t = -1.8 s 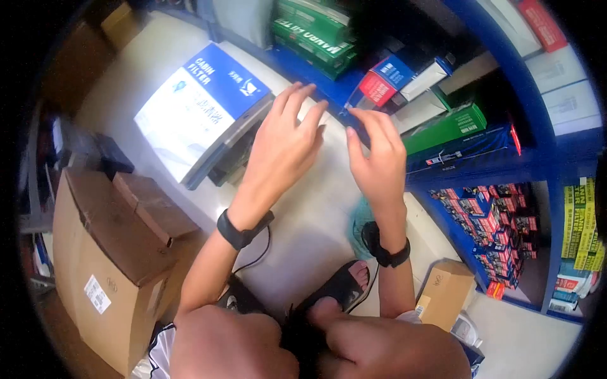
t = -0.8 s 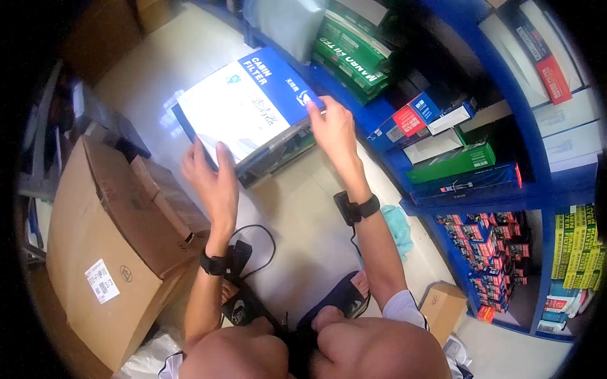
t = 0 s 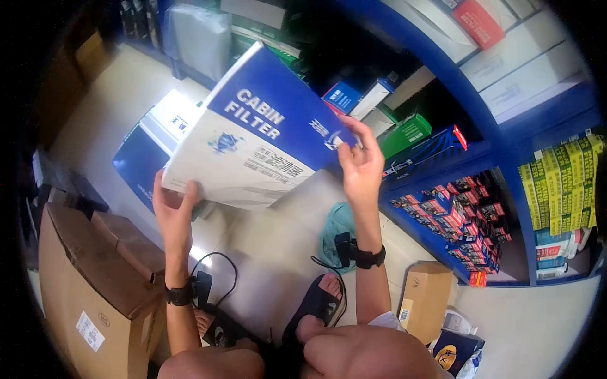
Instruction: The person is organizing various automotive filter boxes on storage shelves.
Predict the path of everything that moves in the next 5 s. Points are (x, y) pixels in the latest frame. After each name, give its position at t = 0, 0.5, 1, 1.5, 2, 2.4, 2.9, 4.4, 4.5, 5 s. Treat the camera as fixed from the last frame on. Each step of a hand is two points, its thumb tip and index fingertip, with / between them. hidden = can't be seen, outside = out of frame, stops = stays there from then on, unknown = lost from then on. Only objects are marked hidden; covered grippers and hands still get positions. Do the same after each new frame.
white and blue cabin filter box: (254, 133) (311, 157) (292, 130) (272, 115) (307, 108) (328, 86) (334, 59) (344, 49) (347, 50) (366, 62)
left hand: (189, 178)/(179, 163) (244, 200)/(229, 183) (238, 180)/(230, 167) (227, 153)/(224, 145) (255, 142)/(246, 129) (286, 145)/(285, 105) (311, 103)/(304, 80) (334, 80)/(328, 61) (335, 77)/(330, 56) (355, 83)/(353, 59)
right hand: (337, 141)/(343, 113) (386, 158)/(395, 132) (378, 160)/(394, 139) (331, 171)/(351, 141) (349, 161)/(369, 131) (333, 110)/(360, 77) (316, 93)/(350, 48) (339, 102)/(370, 67) (338, 100)/(369, 67) (346, 95)/(373, 71)

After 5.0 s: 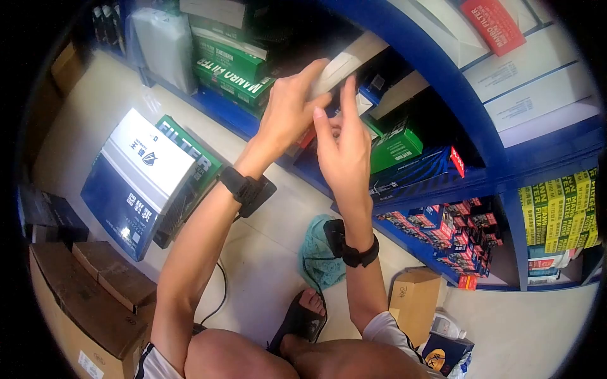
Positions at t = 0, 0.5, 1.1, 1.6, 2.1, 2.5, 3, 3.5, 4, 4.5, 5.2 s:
white and blue cabin filter box: (343, 64) (360, 73) (359, 75) (354, 81) stops
navy and white filter box: (138, 182) (138, 182) (138, 182) (138, 182) (139, 177) (140, 173) (175, 153) (217, 114) (285, 96) (296, 97) (310, 87)
left hand: (328, 92)/(326, 61) (333, 102)/(339, 73) (330, 109)/(329, 77) (156, 180)/(147, 160) (109, 220)/(93, 223) (113, 221)/(106, 216) (144, 207)/(133, 193) (202, 180)/(178, 169) (263, 143)/(253, 122) (274, 134)/(271, 114) (278, 132)/(279, 107)
right hand: (315, 112)/(350, 76) (340, 110)/(364, 81) (332, 120)/(373, 85) (216, 162)/(226, 130) (191, 156)/(196, 149) (192, 156)/(191, 151) (252, 138)/(243, 134) (227, 177)/(242, 140) (249, 150)/(277, 120) (260, 140)/(276, 105) (248, 125)/(281, 91)

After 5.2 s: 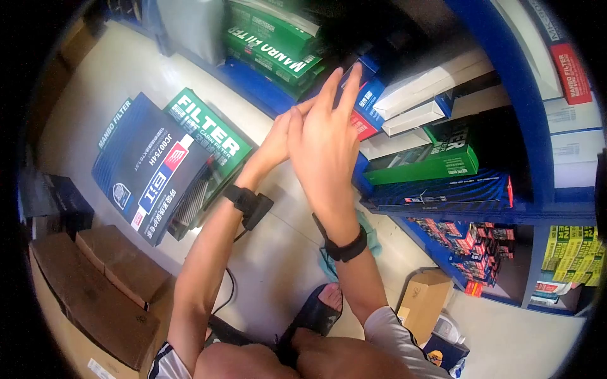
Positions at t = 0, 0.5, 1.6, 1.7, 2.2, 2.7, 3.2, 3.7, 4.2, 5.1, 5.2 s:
navy and white filter box: (360, 74) (358, 70) (350, 81) (350, 81) (350, 81) (350, 81) (350, 81) (350, 81) hidden hidden hidden
black box with blue stripes and red label: (151, 168) (151, 168) (151, 168) (151, 168) (151, 168) (155, 164) (175, 147) (213, 142) (270, 104) (346, 70) (339, 62)
left hand: (325, 122)/(325, 91) (342, 104)/(353, 79) (269, 172)/(278, 152) (240, 184)/(241, 155) (136, 222)/(112, 220) (139, 221)/(138, 213) (168, 230)/(142, 202) (181, 217)/(160, 181) (225, 216)/(182, 154) (295, 137)/(286, 77) (283, 134)/(275, 77)
right hand: (296, 111)/(338, 77) (303, 96)/(348, 69) (262, 133)/(278, 106) (250, 142)/(264, 114) (198, 166)/(210, 138) (204, 166)/(214, 146) (247, 163)/(254, 135) (284, 183)/(287, 157) (338, 189)/(350, 158) (341, 65)/(413, 80) (314, 57)/(392, 75)

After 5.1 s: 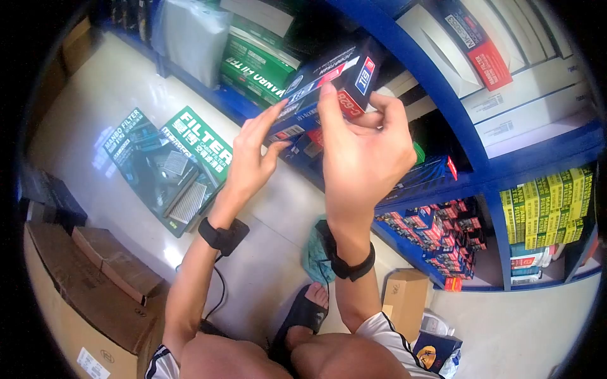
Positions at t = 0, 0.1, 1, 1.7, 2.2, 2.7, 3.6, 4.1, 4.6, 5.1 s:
black box with blue stripes and red label: (322, 93) (318, 87) (312, 74) (306, 103) (299, 113) (298, 113) (309, 95) (308, 100) stops
left hand: (286, 141)/(283, 98) (277, 139)/(275, 98) (271, 137)/(266, 107) (283, 143)/(276, 117) (284, 148)/(278, 122) (280, 153)/(275, 132) (298, 139)/(303, 114) (279, 161)/(283, 135) (200, 197)/(185, 180) (158, 205)/(138, 203)
right hand: (323, 88)/(357, 93) (311, 83)/(347, 92) (276, 92)/(320, 80) (294, 113)/(322, 97) (295, 123)/(318, 102) (302, 127)/(312, 97) (311, 103)/(324, 87) (302, 109)/(317, 83) (248, 168)/(251, 149) (214, 196)/(215, 173)

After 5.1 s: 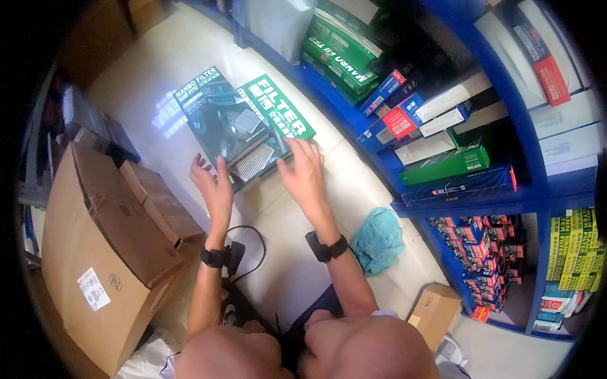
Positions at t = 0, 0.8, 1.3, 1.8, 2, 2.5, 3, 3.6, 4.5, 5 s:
narrow green Manbo filter box: (226, 126) (226, 125) (249, 123) (262, 123) (274, 107) (310, 114) (359, 134) (425, 158) (355, 133) (398, 104)
left hand: (220, 156)/(199, 152) (223, 154)/(208, 150) (238, 161)/(231, 156) (244, 167)/(239, 158) (256, 162)/(242, 141) (268, 168)/(264, 138) (300, 178)/(300, 146) (356, 184)/(360, 149) (303, 175)/(302, 151) (345, 151)/(342, 113)
right hand: (281, 159)/(286, 137) (262, 152)/(271, 123) (291, 149)/(300, 144) (299, 154)/(310, 144) (307, 153)/(321, 136) (319, 182)/(338, 158) (344, 205)/(366, 178) (377, 223)/(396, 194) (349, 206)/(373, 188) (378, 155)/(413, 149)

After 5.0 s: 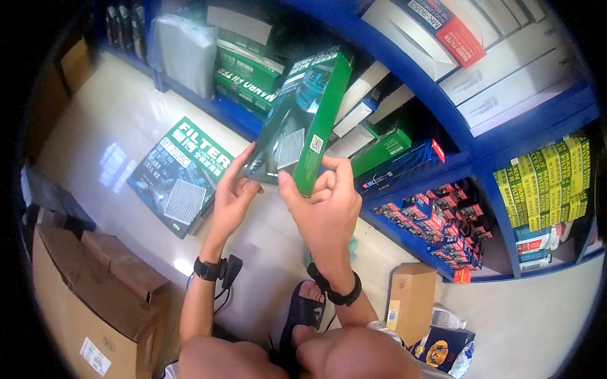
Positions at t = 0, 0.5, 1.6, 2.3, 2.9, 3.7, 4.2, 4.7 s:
narrow green Manbo filter box: (300, 118) (308, 93) (336, 91) stops
wide green MT 7035C filter box: (180, 176) (180, 176) (180, 176) (180, 176) (180, 177) (188, 170) (197, 151) (212, 103)
left hand: (260, 177)/(250, 142) (275, 146)/(280, 137) (317, 112)/(320, 91) (281, 142)/(283, 116) (179, 219)/(150, 210) (176, 220)/(167, 213) (180, 209)/(156, 193) (217, 166)/(189, 153)
right hand: (282, 176)/(316, 160) (260, 102)/(295, 85) (342, 86)/(357, 69) (290, 110)/(298, 91) (219, 181)/(229, 156) (238, 169)/(243, 151) (263, 161)/(268, 134) (258, 161)/(273, 125)

